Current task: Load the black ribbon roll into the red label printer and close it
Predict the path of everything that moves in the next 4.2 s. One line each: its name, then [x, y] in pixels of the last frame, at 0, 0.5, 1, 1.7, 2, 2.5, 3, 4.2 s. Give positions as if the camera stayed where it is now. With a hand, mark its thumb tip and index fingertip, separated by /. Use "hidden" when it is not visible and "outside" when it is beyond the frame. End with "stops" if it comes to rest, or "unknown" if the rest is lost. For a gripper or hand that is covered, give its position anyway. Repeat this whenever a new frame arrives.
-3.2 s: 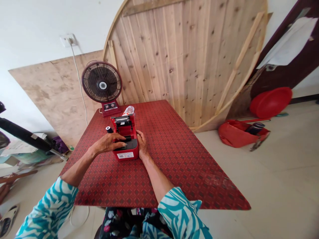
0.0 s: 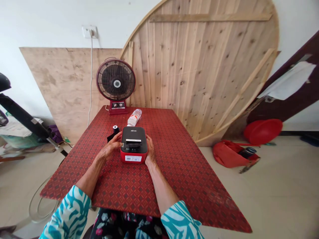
black ribbon roll with white core: hidden [134, 141] [134, 141] [134, 140] [136, 137] [105, 135] hidden [104, 137]
black ribbon roll with white core: [116, 129] [116, 129] [116, 129] [116, 129] [116, 129] [116, 129] [116, 129] [134, 136]
left hand: [122, 144]/[124, 131] [122, 145]/[124, 131] [124, 140]/[126, 131] [133, 143]/[137, 143] [134, 140]/[141, 136] [105, 137]/[103, 130] [112, 130]/[113, 126] [134, 139]/[137, 136]

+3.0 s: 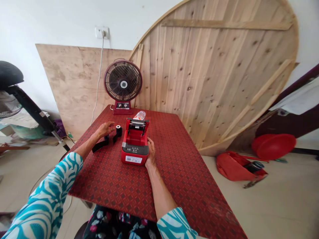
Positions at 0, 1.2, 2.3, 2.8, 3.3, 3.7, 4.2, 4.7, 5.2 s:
black ribbon roll with white core: [119, 130] [136, 136] [138, 141] [136, 142] [135, 142] hidden hidden hidden hidden
left hand: [115, 129]/[116, 125] [136, 140]/[139, 137] [136, 146]/[137, 147] [134, 155]/[137, 156] [133, 157]/[137, 156] [125, 137]/[125, 132] [128, 138]/[126, 130] [125, 144]/[128, 132] [125, 144]/[128, 132]
right hand: [148, 142]/[147, 138] [148, 141]/[145, 136] [148, 141]/[145, 137] [149, 140]/[146, 136] [151, 129]/[145, 132] [147, 137]/[147, 133] [147, 138]/[147, 133] unknown

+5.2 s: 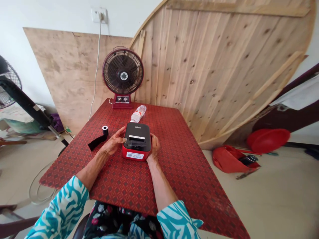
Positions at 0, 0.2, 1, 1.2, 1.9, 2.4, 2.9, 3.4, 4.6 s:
black ribbon roll with white core: [105, 131] [105, 131] [105, 131] [105, 131] [105, 131] [105, 131] [105, 131] [105, 131] [135, 129]
black ribbon roll with white core: hidden hidden [136, 135] [138, 134] [138, 132] [140, 133] [118, 122] [117, 124] [117, 124]
left hand: [126, 141]/[128, 127] [125, 141]/[127, 127] [132, 133]/[134, 126] [140, 129]/[142, 130] [137, 136]/[139, 136] [137, 134]/[142, 132] [116, 121]/[117, 119] [110, 123]/[108, 119] [135, 132]/[138, 128]

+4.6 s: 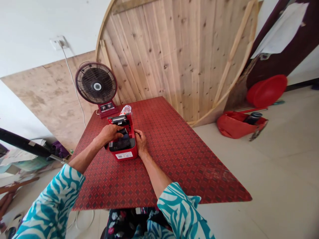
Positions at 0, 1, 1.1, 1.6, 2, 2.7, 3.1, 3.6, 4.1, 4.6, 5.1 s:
black ribbon roll with white core: [120, 133] [123, 138] [124, 137] [122, 139] [120, 141] hidden hidden hidden hidden [124, 139] [124, 139]
left hand: [121, 136]/[124, 130] [121, 141]/[124, 141] [122, 140]/[125, 141] [121, 151]/[125, 150] [121, 155]/[125, 151] [112, 137]/[112, 130] [114, 139]/[113, 131] [112, 144]/[112, 135] [113, 145]/[113, 135] [113, 145]/[111, 136] [117, 138]/[119, 132]
right hand: [136, 134]/[133, 131] [136, 134]/[134, 131] [136, 134]/[134, 131] [136, 134]/[134, 131] [133, 119]/[129, 121] [133, 130]/[132, 127] [133, 131]/[133, 127] [138, 133]/[134, 129] stops

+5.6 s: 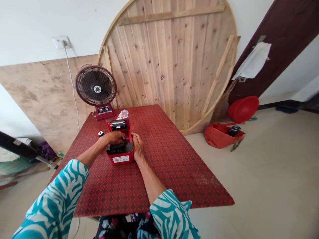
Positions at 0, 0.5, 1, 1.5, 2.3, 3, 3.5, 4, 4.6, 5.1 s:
black ribbon roll with white core: [121, 140] [116, 135] [92, 139] stops
black ribbon roll with white core: [101, 135] [101, 135] [101, 135] [102, 136] [119, 136] [122, 141] [121, 142] [119, 142] hidden hidden
left hand: [122, 143]/[125, 141] [115, 139]/[119, 132] [93, 139]/[93, 134] [100, 137]/[100, 134] [120, 140]/[121, 135] [122, 140]/[123, 140] [119, 147]/[121, 146] [118, 158]/[120, 153] [107, 147]/[110, 141] [111, 142]/[110, 134]

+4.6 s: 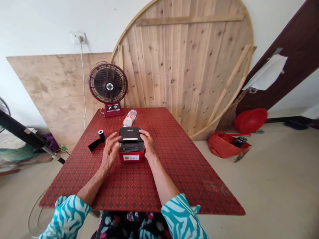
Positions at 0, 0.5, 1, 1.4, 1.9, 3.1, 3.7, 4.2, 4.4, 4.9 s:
black ribbon roll with white core: hidden hidden hidden hidden hidden [130, 135] [130, 135] [130, 135] [130, 132] [112, 125]
left hand: [119, 144]/[122, 138] [122, 139]/[120, 131] [119, 143]/[120, 135] [120, 142]/[121, 136] [121, 141]/[121, 136] [128, 132]/[130, 130] [133, 138]/[134, 139] [130, 138]/[135, 136] [133, 137]/[135, 135] [112, 127]/[112, 122]
right hand: [141, 135]/[139, 132] [141, 136]/[140, 131] [145, 137]/[141, 133] stops

